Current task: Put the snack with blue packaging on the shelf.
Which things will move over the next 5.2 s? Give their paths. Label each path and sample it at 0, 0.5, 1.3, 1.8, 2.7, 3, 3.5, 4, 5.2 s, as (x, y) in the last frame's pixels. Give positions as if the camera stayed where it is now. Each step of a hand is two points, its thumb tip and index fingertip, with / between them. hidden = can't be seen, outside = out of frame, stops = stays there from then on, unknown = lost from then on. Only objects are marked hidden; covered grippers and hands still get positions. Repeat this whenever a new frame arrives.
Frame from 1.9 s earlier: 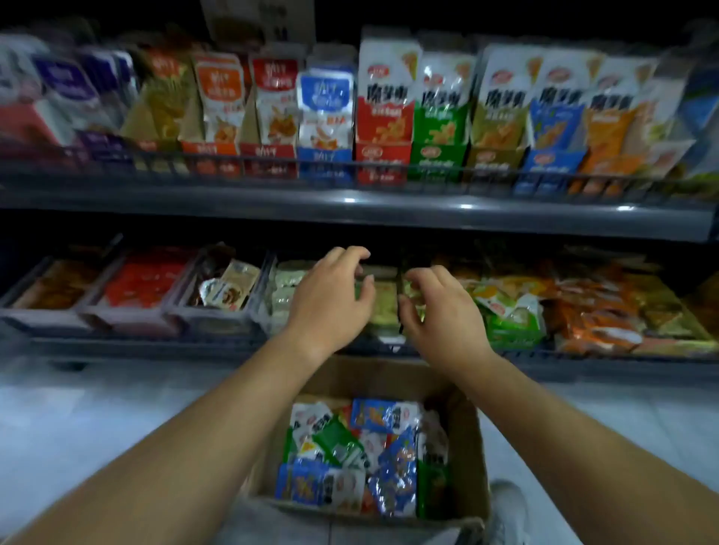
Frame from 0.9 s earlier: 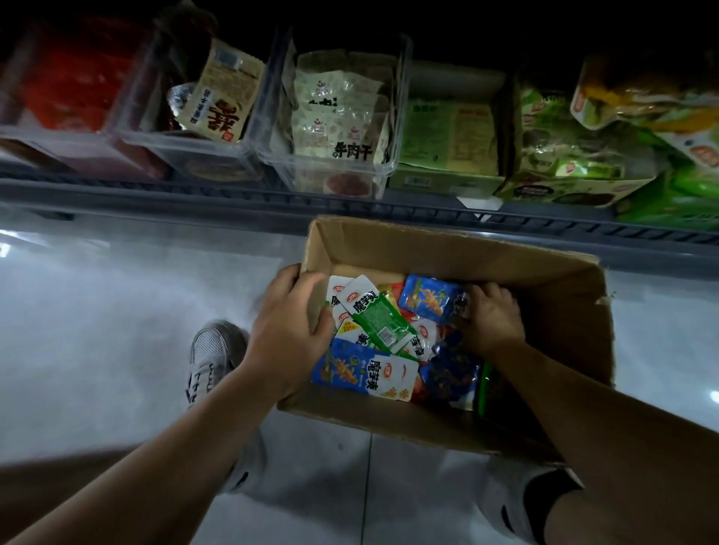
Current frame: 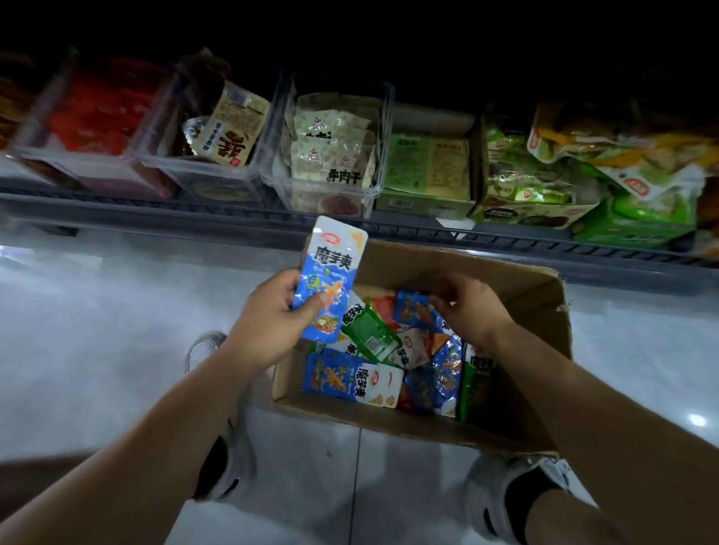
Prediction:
blue snack packet: (328, 279) (330, 273) (352, 279) (366, 283) (320, 272) (315, 268) (332, 285) (310, 277) (310, 280)
blue snack packet: (418, 310) (420, 315) (394, 318) (383, 333) (355, 288) (350, 286) (362, 303) (339, 270) (341, 268)
blue snack packet: (446, 369) (446, 369) (446, 369) (446, 369) (450, 369) (428, 320) (409, 315) (363, 289) (359, 293)
blue snack packet: hidden hidden hidden hidden hidden (434, 394) (434, 394) (434, 394) (446, 329)
left hand: (324, 295)/(325, 289) (329, 291)/(327, 286) (345, 271)/(352, 282) (377, 326)/(374, 296) (334, 303)/(334, 282) (332, 299)/(332, 277) (347, 318)/(355, 298) (330, 313)/(332, 292) (332, 314)/(331, 295)
right hand: (432, 297)/(431, 278) (432, 325)/(434, 298) (410, 297)/(392, 291) (389, 278)/(418, 243) (455, 332)/(451, 336) (454, 276)/(450, 283) (435, 247)/(425, 253) (435, 332)/(427, 327) (426, 304)/(426, 297)

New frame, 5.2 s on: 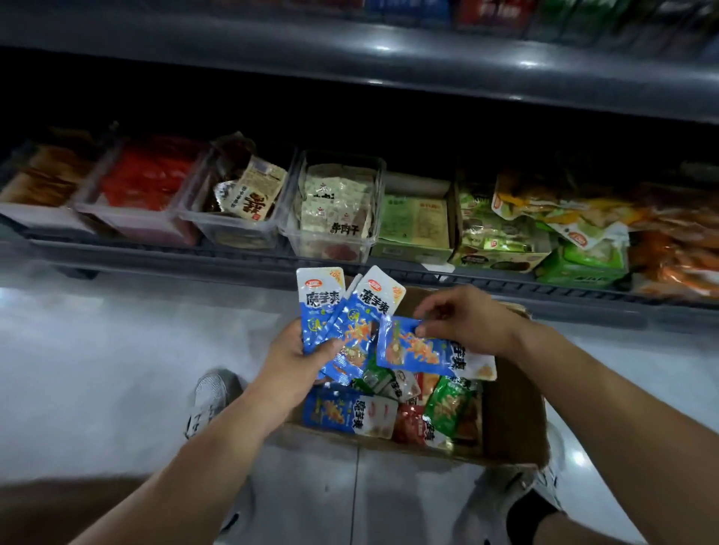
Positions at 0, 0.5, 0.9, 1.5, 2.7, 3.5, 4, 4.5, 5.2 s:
blue snack packet: (320, 311) (345, 315) (311, 310) (298, 309) (278, 312) (328, 329) (252, 311) (264, 306) (303, 322)
blue snack packet: (362, 320) (370, 345) (345, 305) hidden hidden hidden hidden hidden hidden
blue snack packet: (433, 349) (404, 353) (373, 323) (328, 319) (314, 324) (363, 318) (287, 297) (294, 293) hidden
blue snack packet: hidden hidden hidden hidden (394, 348) (385, 352) (308, 327) (314, 323) (351, 337)
blue snack packet: (349, 412) (349, 412) (349, 412) (349, 412) (349, 412) (349, 412) (349, 412) (345, 413) (406, 325)
left hand: (338, 341)/(336, 325) (361, 355)/(362, 333) (336, 346)/(335, 325) (325, 336)/(327, 314) (313, 341)/(313, 322) (362, 373)/(365, 338) (299, 347)/(296, 323) (303, 340)/(304, 320) (348, 364)/(350, 335)
right hand: (416, 331)/(416, 324) (387, 331)/(390, 309) (382, 299)/(388, 311) (362, 312)/(350, 320) (420, 335)/(409, 334) (397, 293)/(392, 277) (387, 358)/(383, 361) (373, 408)/(372, 408) (424, 295)/(420, 285)

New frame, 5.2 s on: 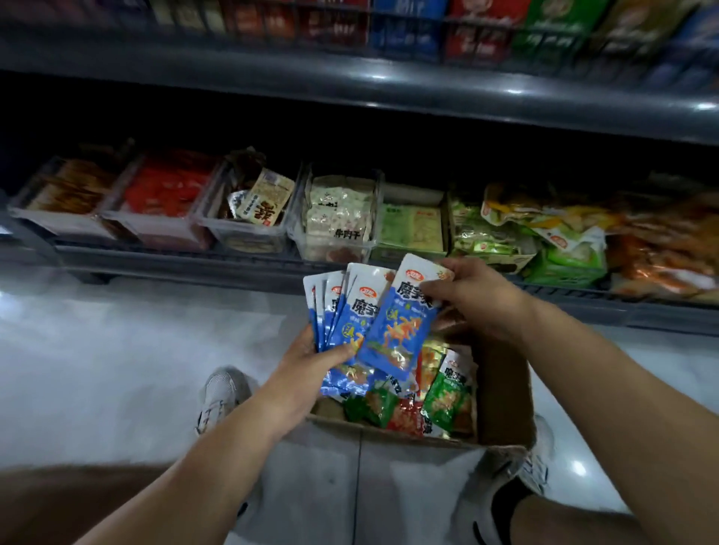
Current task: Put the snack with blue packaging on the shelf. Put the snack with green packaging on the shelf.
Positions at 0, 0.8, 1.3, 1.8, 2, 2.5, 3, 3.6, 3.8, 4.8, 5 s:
blue snack packet: (404, 315) (516, 279) outside outside outside outside outside outside outside outside outside
left hand: (353, 352)/(354, 326) (524, 232)/(488, 244) outside outside outside outside outside outside outside outside outside
right hand: (420, 289)/(417, 280) (507, 256)/(492, 220) outside outside outside outside outside outside outside outside outside

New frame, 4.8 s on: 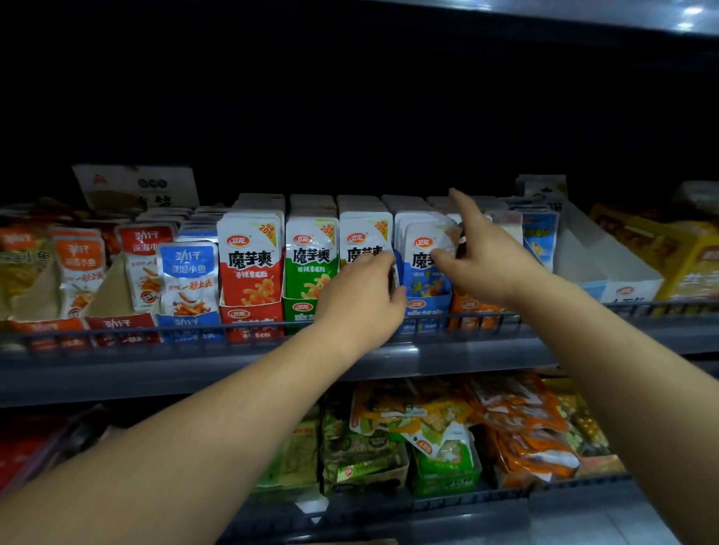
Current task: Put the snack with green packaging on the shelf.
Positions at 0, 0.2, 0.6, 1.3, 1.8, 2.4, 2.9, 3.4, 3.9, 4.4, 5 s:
left hand: (404, 283)/(397, 256) (378, 297)/(376, 274) (219, 487)/(215, 475) outside outside outside outside outside outside outside outside
right hand: (434, 249)/(450, 188) (438, 298)/(457, 270) outside/(331, 506) outside outside outside outside outside outside outside outside

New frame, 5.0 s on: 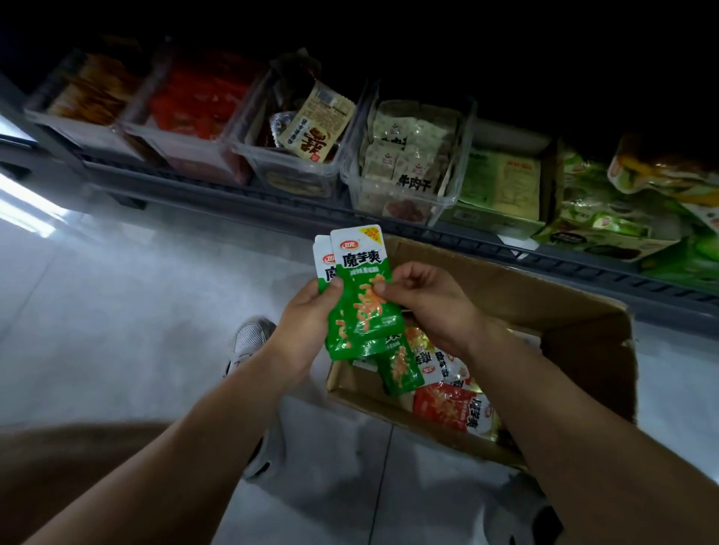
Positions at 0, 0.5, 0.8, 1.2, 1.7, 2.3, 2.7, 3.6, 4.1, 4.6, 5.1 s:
green snack packet: (366, 287) (348, 287) (351, 289) (350, 290) (351, 291) (347, 291) (319, 280) hidden hidden hidden hidden
green snack packet: (398, 365) (396, 352) (395, 352) (403, 345) (398, 343) (420, 300) (354, 291) (336, 285) (353, 283) (518, 298) hidden
green snack packet: hidden hidden hidden hidden hidden (365, 361) (365, 361) (374, 342) (467, 306) (591, 316) outside
left hand: (343, 282)/(353, 280) (348, 290)/(354, 280) (348, 293)/(356, 283) (349, 292)/(354, 282) (347, 293)/(353, 282) (348, 293)/(351, 281) (357, 295)/(356, 281) (337, 295)/(339, 277) (359, 291)/(354, 270) (605, 289)/(494, 242) outside
right hand: (374, 290)/(389, 289) (393, 356)/(401, 338) (395, 359)/(411, 332) (425, 337)/(426, 335) (388, 354)/(409, 323) (433, 299)/(430, 303) (361, 290)/(377, 295) (389, 341)/(379, 329) (455, 298)/(466, 291) (589, 274)/(558, 277) outside

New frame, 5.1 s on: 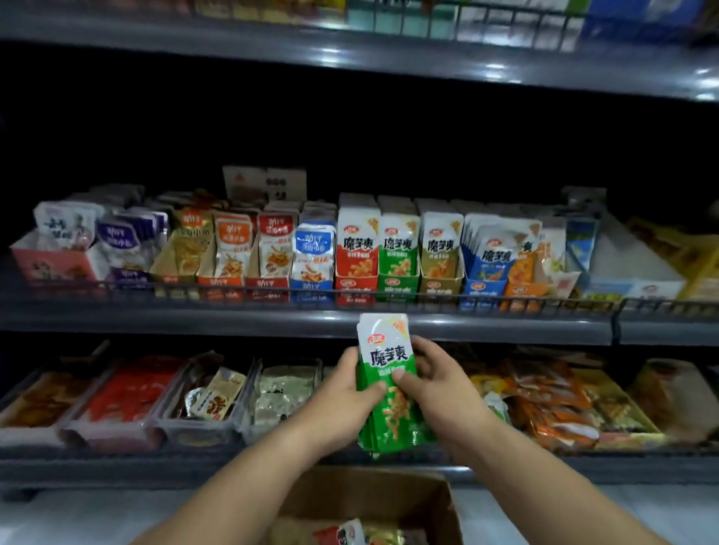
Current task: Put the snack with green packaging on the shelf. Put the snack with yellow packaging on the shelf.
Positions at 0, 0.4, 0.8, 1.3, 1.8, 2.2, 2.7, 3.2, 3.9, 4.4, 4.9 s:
green snack packet: (389, 383) (417, 228) (404, 233) (404, 237) (401, 249) (402, 251) hidden hidden hidden hidden hidden
yellow snack packet: outside outside outside outside outside outside outside outside outside (337, 544) (272, 514)
left hand: (387, 381)/(385, 350) (407, 230)/(395, 222) (394, 237)/(379, 227) (392, 244)/(379, 232) (392, 248)/(376, 233) (379, 264)/(368, 260) (286, 459)/(273, 446) (284, 497)/(265, 472) (279, 505)/(262, 480) (296, 505)/(273, 466) (271, 516)/(277, 498)
right hand: (394, 375)/(394, 342) (420, 225)/(422, 199) (410, 229)/(413, 195) (407, 239)/(412, 221) (412, 236)/(419, 228) (414, 270)/(425, 251) (385, 515)/(386, 493) outside outside (344, 496)/(344, 499) outside

